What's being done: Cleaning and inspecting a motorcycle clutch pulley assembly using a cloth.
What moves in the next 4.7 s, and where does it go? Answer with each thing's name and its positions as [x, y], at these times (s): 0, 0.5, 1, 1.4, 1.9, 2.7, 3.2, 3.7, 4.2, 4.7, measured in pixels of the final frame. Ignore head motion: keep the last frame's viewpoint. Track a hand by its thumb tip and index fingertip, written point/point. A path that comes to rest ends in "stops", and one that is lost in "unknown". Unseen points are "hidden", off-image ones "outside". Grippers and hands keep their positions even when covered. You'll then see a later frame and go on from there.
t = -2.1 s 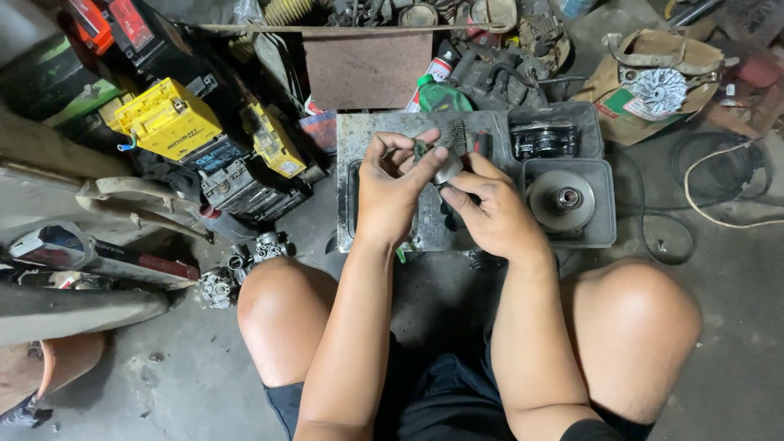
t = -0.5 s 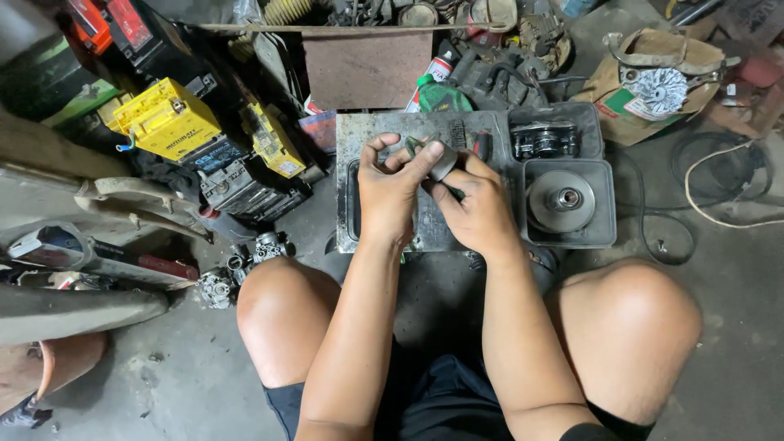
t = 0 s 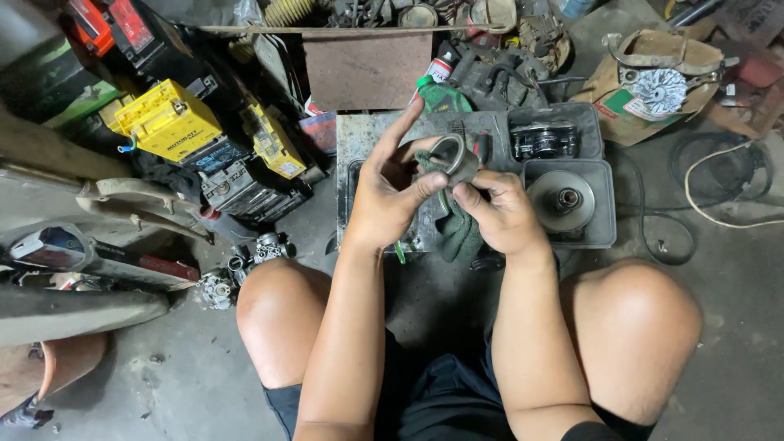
metal pulley sleeve: [453, 159] [448, 157] [433, 155] [448, 152] [445, 156] [430, 149] [412, 140] [431, 154] [407, 138] [409, 140]
dark green cloth: [457, 223] [458, 206] [442, 187] [452, 223] [450, 189] [450, 161] [465, 201] [460, 196] [473, 167] [452, 195]
left hand: [453, 180]/[417, 99] [449, 159]/[411, 109] [430, 137]/[387, 146] [441, 157]/[411, 108] [440, 150]/[397, 117] [425, 132]/[382, 139] [442, 153]/[379, 130] [459, 169]/[410, 142] [433, 148]/[379, 131] [437, 149]/[377, 128]
right hand: [459, 189]/[448, 198] [444, 192]/[443, 196] [432, 183]/[430, 186] [446, 180]/[440, 181] [448, 185]/[432, 170] [446, 167]/[431, 168] [462, 174]/[453, 162] [468, 174]/[457, 149] [494, 150]/[486, 115] [449, 189]/[453, 176]

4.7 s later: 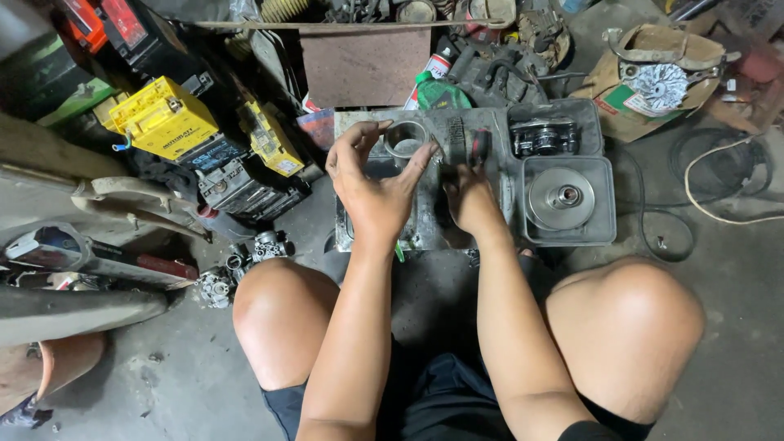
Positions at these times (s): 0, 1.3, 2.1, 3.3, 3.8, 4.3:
metal pulley sleeve: [405, 138] [500, 160] [576, 192] [569, 194] stops
green-handled toothbrush: [398, 250] [398, 250] [398, 250] [398, 250] [389, 223] [380, 198]
left hand: [434, 148]/[372, 126] [417, 144]/[407, 149] [422, 144]/[413, 147] [385, 165]/[379, 165] [362, 203]/[353, 200] [368, 215]/[370, 214]
right hand: [447, 187]/[451, 174] [480, 168]/[502, 139] [570, 196]/[582, 182] [492, 176]/[507, 167] [401, 242]/[406, 217] [417, 208]/[418, 194]

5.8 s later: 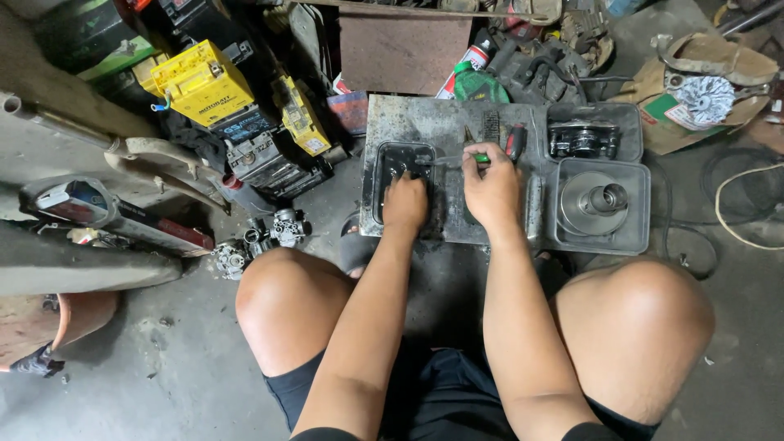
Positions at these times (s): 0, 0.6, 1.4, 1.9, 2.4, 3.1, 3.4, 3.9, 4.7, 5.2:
left hand: [415, 188]/[421, 191] [414, 188]/[419, 191] [412, 186]/[415, 177] [412, 191]/[416, 193] [405, 204]/[407, 207] [408, 183]/[408, 181] [413, 183]/[418, 176] [416, 184]/[427, 176] [409, 199]/[412, 201] [400, 199]/[402, 201]

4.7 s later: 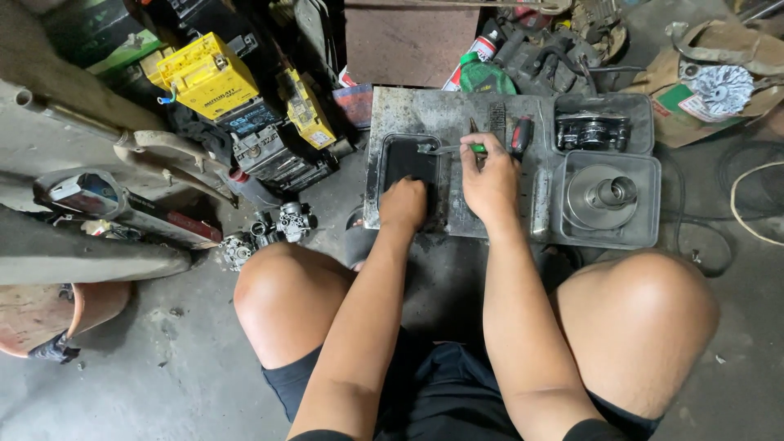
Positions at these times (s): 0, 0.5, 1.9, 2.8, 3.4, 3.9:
left hand: [413, 194]/[416, 195] [404, 193]/[406, 195] [411, 189]/[415, 191] [415, 191]/[427, 176] [411, 179]/[411, 164] [401, 180]/[390, 162]

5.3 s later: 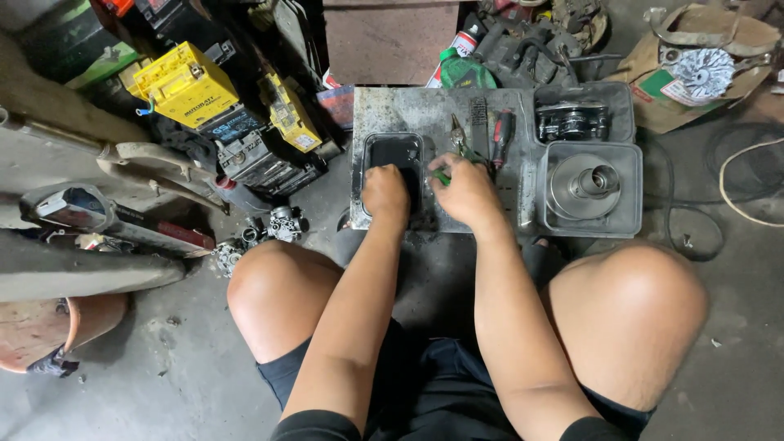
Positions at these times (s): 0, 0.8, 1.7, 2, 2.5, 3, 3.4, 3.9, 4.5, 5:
dark green cloth: [483, 169] [483, 169] [483, 169] [483, 169] [468, 180] [475, 183] [477, 181] [481, 170] [482, 164] [470, 168]
green-handled toothbrush: [439, 176] [415, 187] [413, 210] [411, 211] [415, 221] stops
small metal guide pins: hidden hidden hidden hidden hidden hidden hidden hidden [424, 153] [444, 154]
left hand: [382, 178]/[382, 181] [384, 180]/[385, 184] [380, 175]/[380, 174] [386, 173]/[379, 174] [388, 170]/[383, 175] [387, 172]/[388, 173] [400, 168]/[394, 172] [405, 165]/[404, 166] [434, 158]/[434, 160] [458, 156]/[460, 154]
right hand: [433, 183]/[427, 173] [427, 211]/[426, 208] [417, 217]/[421, 214] [416, 217]/[423, 210] [460, 182]/[470, 176] [485, 185]/[499, 174] [494, 178]/[502, 175] [490, 168]/[502, 164] [497, 147]/[508, 158] [482, 153]/[483, 145]

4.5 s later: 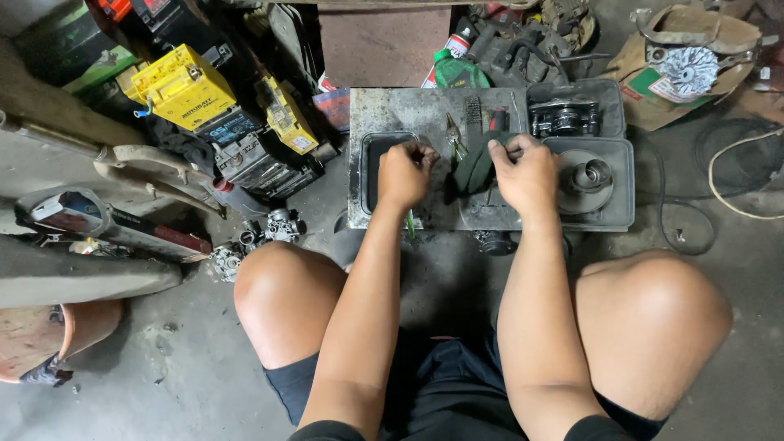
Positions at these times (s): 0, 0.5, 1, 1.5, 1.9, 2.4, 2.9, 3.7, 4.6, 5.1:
small metal guide pins: [420, 154] [440, 155] [446, 152] [468, 143] [442, 141] hidden hidden hidden [464, 138] [445, 143]
left hand: [430, 159]/[430, 161] [453, 156]/[456, 155] [459, 148]/[463, 144] [462, 143]/[470, 136] [435, 129]/[443, 128] [421, 126]/[428, 119] [425, 125]/[429, 123] [413, 122]/[419, 113] [467, 138]/[466, 133] [469, 146]/[456, 137]
right hand: [492, 147]/[503, 158] [478, 153]/[478, 145] [470, 163]/[476, 142] [481, 152]/[485, 139] [480, 149]/[492, 145] [508, 139]/[505, 130] [501, 138]/[500, 131] [493, 139]/[491, 135] [474, 144]/[471, 141] [477, 151]/[474, 145]

